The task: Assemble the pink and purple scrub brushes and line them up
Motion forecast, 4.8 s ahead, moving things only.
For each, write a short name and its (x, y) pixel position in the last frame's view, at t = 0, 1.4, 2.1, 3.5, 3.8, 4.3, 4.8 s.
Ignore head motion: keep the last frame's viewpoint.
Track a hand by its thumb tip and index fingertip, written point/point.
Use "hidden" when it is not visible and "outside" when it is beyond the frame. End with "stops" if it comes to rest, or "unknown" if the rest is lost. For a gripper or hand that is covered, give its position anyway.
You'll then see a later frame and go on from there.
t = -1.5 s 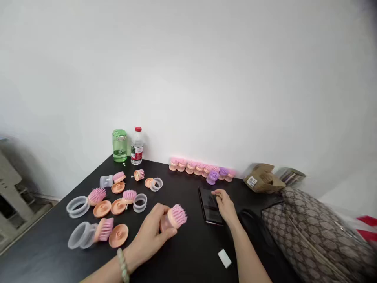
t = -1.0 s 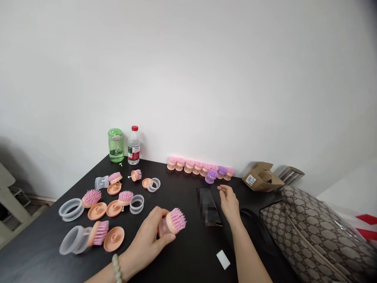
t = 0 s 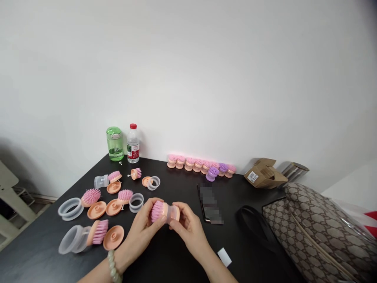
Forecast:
pink bristle brush head: (159, 212) (158, 219) hidden (152, 225) (152, 225) (158, 221) (157, 222)
clear plastic brush body: (170, 213) (169, 213) (163, 223) (134, 228) (147, 219) (152, 219) hidden
peach round cap: (176, 213) (174, 215) (163, 227) (162, 227) (167, 221) (169, 220) (164, 214)
left hand: (166, 213)/(165, 205) (162, 230)/(161, 207) (170, 235)/(165, 218) (126, 244)/(141, 223) (139, 230)/(149, 214) (151, 238)/(157, 209) (165, 229)/(169, 211)
right hand: (169, 222)/(171, 207) (176, 218)/(176, 204) (170, 232)/(169, 214) (174, 231)/(171, 225) (171, 227)/(169, 215) (169, 225)/(168, 205) (206, 178)/(214, 170)

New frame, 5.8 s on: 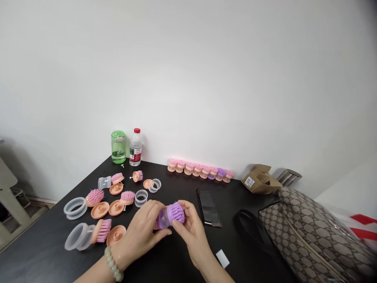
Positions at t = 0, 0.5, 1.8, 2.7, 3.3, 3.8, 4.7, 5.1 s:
purple bristle brush head: (175, 213) (181, 225) (181, 233) (177, 226) (171, 216) (167, 208) stops
clear plastic brush body: (164, 218) (170, 227) (168, 231) (154, 212) (163, 227) (156, 233) (158, 223) (155, 218)
purple round cap: (158, 221) (163, 229) (160, 230) (162, 219) (173, 230) (193, 219) (175, 222) (174, 221)
left hand: (171, 229)/(167, 212) (170, 236)/(168, 224) (171, 240)/(168, 226) (163, 226)/(164, 202) (177, 248)/(168, 221) (160, 256)/(164, 225) (144, 214)/(156, 215) (162, 227)/(167, 229)
right hand: (172, 219)/(175, 205) (173, 233)/(179, 212) (173, 245)/(174, 224) (173, 239)/(171, 214) (170, 240)/(170, 220) (194, 228)/(192, 211) (177, 230)/(174, 219) (182, 224)/(178, 216)

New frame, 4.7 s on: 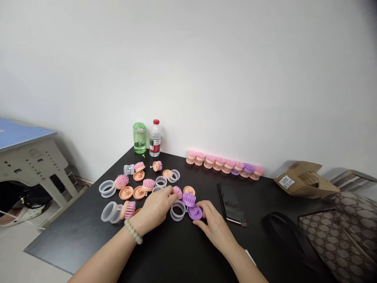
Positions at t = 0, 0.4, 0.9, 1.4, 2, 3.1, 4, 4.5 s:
clear plastic brush body: (178, 211) (175, 206) (172, 200) stops
pink bristle brush head: (229, 164) (229, 164) (229, 164) (227, 161) (229, 181) (203, 218) (202, 216) (206, 230)
clear plastic brush body: (227, 167) (227, 167) (227, 167) (225, 165) (219, 181) (191, 217) (192, 218) (182, 195)
peach round cap: (226, 171) (226, 171) (226, 171) (223, 168) (212, 181) (183, 216) (184, 218) (178, 207)
left hand: (164, 200)/(175, 203) (182, 215)/(186, 218) (194, 248)/(201, 230) (192, 245)/(194, 214) (189, 219)/(194, 198) (189, 225)/(186, 212) (189, 225)/(188, 210) (177, 196)/(180, 183)
right hand: (197, 220)/(194, 209) (202, 216)/(198, 207) (228, 180)/(227, 174) (224, 164)/(226, 159) (220, 181)/(228, 174) (191, 230)/(195, 203) (191, 222)/(192, 206) (198, 246)/(197, 222)

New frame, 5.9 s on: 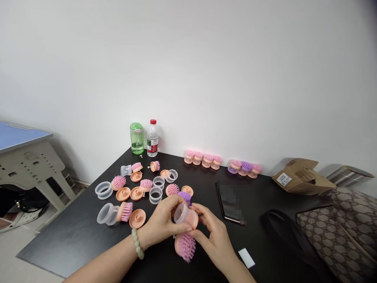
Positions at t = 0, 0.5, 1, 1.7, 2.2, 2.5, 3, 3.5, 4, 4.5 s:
pink bristle brush head: (172, 189) (172, 189) (172, 189) (172, 189) (167, 184) (158, 173) stops
clear plastic brush body: (156, 195) (156, 195) (156, 195) (156, 195) (156, 195) (142, 191) stops
peach round cap: (187, 190) (187, 190) (187, 190) (187, 190) (186, 186) (181, 182) (175, 176) stops
purple bristle brush head: (185, 197) (185, 197) (185, 197) (185, 197) (179, 189) (167, 178) stops
clear plastic brush body: (171, 201) (171, 201) (171, 201) (173, 201) (164, 194) (161, 190) (156, 186) stops
purple round cap: (190, 211) (190, 211) (190, 211) (191, 212) (185, 201) (181, 196) (177, 189) stops
pink bristle brush head: (185, 246) (185, 246) (185, 246) (178, 242) (173, 220) (166, 204) (163, 207) (161, 209) stops
clear plastic brush body: (181, 214) (176, 208) (162, 227) hidden hidden hidden (146, 203) stops
peach round cap: (191, 220) (205, 213) (199, 247) (192, 237) (185, 220) (173, 201) (172, 199) stops
pink bristle brush head: (236, 164) (236, 164) (236, 164) (236, 164) (236, 164) (236, 164) (236, 164) (236, 164) (240, 176) (191, 207)
clear plastic brush body: (233, 168) (233, 168) (233, 168) (233, 168) (233, 168) (233, 168) (233, 168) (233, 168) (231, 176) (180, 210)
purple round cap: (232, 171) (232, 171) (232, 171) (232, 171) (232, 171) (232, 171) (232, 171) (231, 172) (226, 176) (175, 212)
left hand: (194, 228)/(186, 210) (182, 202)/(177, 206) (157, 246)/(172, 226) outside/(188, 236) (175, 217)/(175, 210) (167, 207)/(168, 196) (170, 220)/(193, 211) (185, 214)/(193, 213) (180, 218)/(193, 208) (184, 213)/(182, 206)
right hand: (190, 231)/(190, 207) (204, 219)/(205, 207) (207, 260)/(200, 245) (188, 265)/(183, 208) (178, 241)/(177, 191) (166, 218)/(165, 181) (209, 177)/(212, 165) (230, 166)/(233, 161) (230, 176)/(239, 173) (183, 207)/(187, 200)

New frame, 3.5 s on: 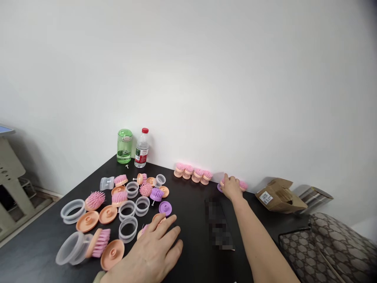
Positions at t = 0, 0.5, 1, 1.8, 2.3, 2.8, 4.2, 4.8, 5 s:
pink bristle brush head: (224, 181) (231, 197) (182, 242) (185, 246) (188, 255) (177, 246) hidden (168, 237) (168, 237)
clear plastic brush body: (222, 185) (222, 196) (170, 247) (174, 251) (174, 255) (164, 227) (173, 254) (156, 269) (152, 262)
purple round cap: (220, 188) (216, 196) (163, 250) (166, 254) (164, 254) (161, 244) (183, 271) (182, 233) (182, 232)
left hand: (174, 246)/(183, 243) (167, 249)/(183, 237) (173, 244)/(171, 235) (173, 253)/(173, 242) (175, 266)/(168, 244) (162, 230)/(164, 208) (180, 249)/(159, 253) outside/(163, 258) outside/(159, 253)
right hand: (219, 182)/(221, 177) (221, 195)/(228, 192) (172, 237)/(177, 226) (177, 248)/(177, 226) (179, 268)/(180, 241) (176, 256)/(172, 236) (188, 262)/(182, 265) (182, 240)/(182, 225) (182, 241)/(182, 231)

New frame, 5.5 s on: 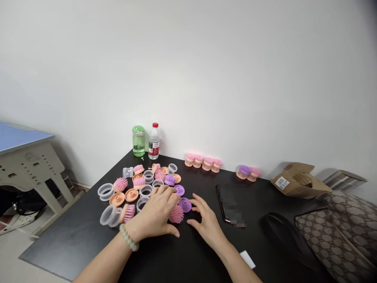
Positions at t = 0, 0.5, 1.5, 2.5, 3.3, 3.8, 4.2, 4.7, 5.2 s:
clear plastic brush body: (164, 221) (158, 214) (158, 214) (158, 214) (158, 214) (158, 214) (158, 214) (158, 214) hidden
pink bristle brush head: (217, 163) (217, 163) (223, 169) (201, 222) (201, 221) (203, 233) (198, 258) (195, 230) (201, 226)
clear brush body with peach cap: (215, 168) (215, 168) (217, 173) (189, 221) (189, 222) (189, 231) (180, 243) (179, 205) (189, 213)
left hand: (181, 239)/(182, 203) (191, 242)/(195, 230) (191, 230)/(194, 225) (186, 234)/(185, 222) (186, 232)/(186, 222) (188, 236)/(185, 224) (182, 228)/(185, 235) (174, 211)/(181, 189) (193, 225)/(190, 205)
right hand: (191, 220)/(187, 203) (213, 192)/(214, 181) (218, 168)/(223, 164) (193, 233)/(194, 215) (194, 231)/(193, 209) (194, 248)/(195, 222) (198, 261)/(197, 263) (195, 237)/(189, 223) (198, 239)/(194, 209)

